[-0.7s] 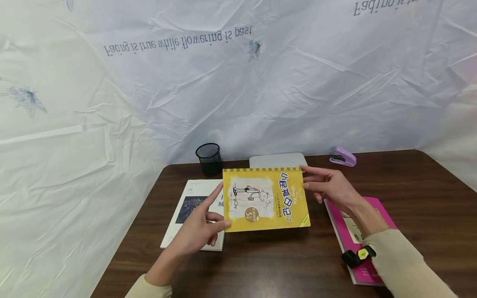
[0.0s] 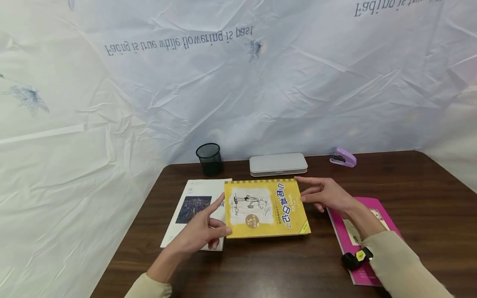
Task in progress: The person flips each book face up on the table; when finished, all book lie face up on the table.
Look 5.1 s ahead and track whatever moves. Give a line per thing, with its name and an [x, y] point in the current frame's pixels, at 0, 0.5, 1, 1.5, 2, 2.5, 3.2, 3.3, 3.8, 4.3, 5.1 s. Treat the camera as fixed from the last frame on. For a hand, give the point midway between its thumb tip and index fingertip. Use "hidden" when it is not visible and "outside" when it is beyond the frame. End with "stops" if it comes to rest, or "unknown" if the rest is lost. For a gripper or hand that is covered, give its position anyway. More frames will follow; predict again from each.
yellow paperback book: [265, 208] [262, 218] [260, 220] [260, 223] stops
left hand: [229, 213] [226, 225] [225, 228] [223, 231] [222, 234] [221, 220] [223, 213] stops
right hand: [301, 190] [296, 197] [293, 200] [291, 203] [290, 205] [290, 206] [292, 215] [293, 217] [296, 226] stops

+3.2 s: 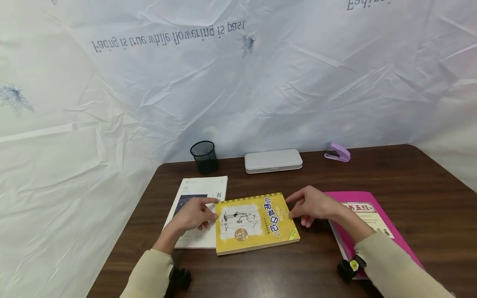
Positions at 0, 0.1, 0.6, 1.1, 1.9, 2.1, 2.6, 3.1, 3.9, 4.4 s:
left hand: [219, 211] [219, 211] [219, 211] [219, 212] [218, 214] [218, 214] [218, 215] [218, 218] [217, 220] [215, 224]
right hand: [288, 211] [289, 213] [292, 223] [293, 228] [292, 226] [292, 226] [292, 226] [293, 222] [293, 217] [293, 214]

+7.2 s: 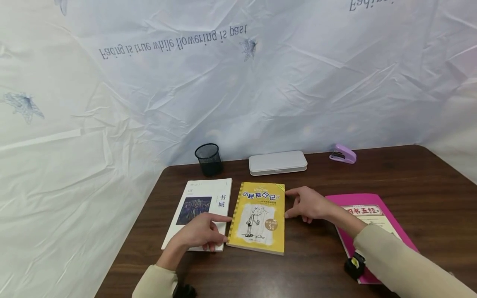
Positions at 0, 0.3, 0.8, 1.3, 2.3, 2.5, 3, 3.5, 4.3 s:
yellow paperback book: [259, 216] [259, 216] [260, 215] [261, 210] [261, 207] stops
left hand: [232, 233] [233, 233] [236, 233] [237, 229] [238, 225] stops

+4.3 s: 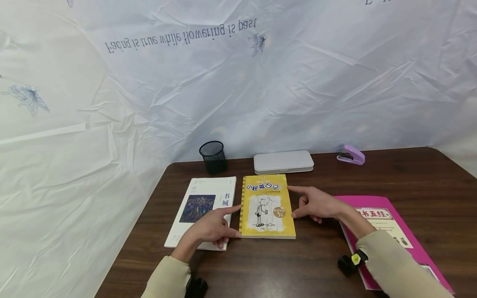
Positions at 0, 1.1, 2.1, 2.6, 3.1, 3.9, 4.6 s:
left hand: [244, 223] [246, 220] [274, 226] [299, 235] [321, 245] [350, 246] [354, 243]
right hand: [291, 202] [294, 194] [330, 183] [360, 188] [383, 196] [392, 200] [391, 204]

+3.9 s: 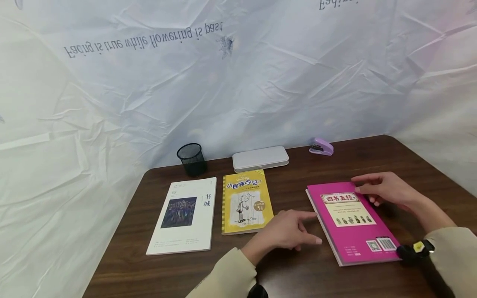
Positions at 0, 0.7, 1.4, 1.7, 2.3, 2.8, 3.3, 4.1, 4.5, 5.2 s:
left hand: [324, 231] [328, 228] [335, 241] [337, 244] [335, 244] [333, 244] [331, 241] stops
right hand: [359, 185] [358, 189] [358, 191] [360, 192] [365, 191] [368, 187] [372, 185] [377, 185] [374, 184] [376, 180]

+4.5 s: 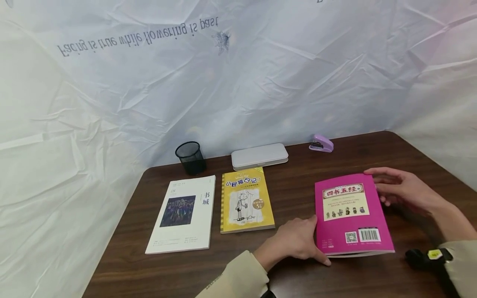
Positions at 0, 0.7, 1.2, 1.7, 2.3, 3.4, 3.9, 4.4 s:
pink paperback book: [351, 214] [351, 210] [350, 209] [347, 207] [345, 203] [339, 192] [329, 193] [319, 195]
left hand: [331, 243] [328, 241] [325, 242] [322, 241] [325, 243] [314, 220] [293, 199] [286, 200]
right hand: [375, 180] [376, 176] [377, 175] [369, 169] [368, 168] [377, 163] [370, 165] [357, 168]

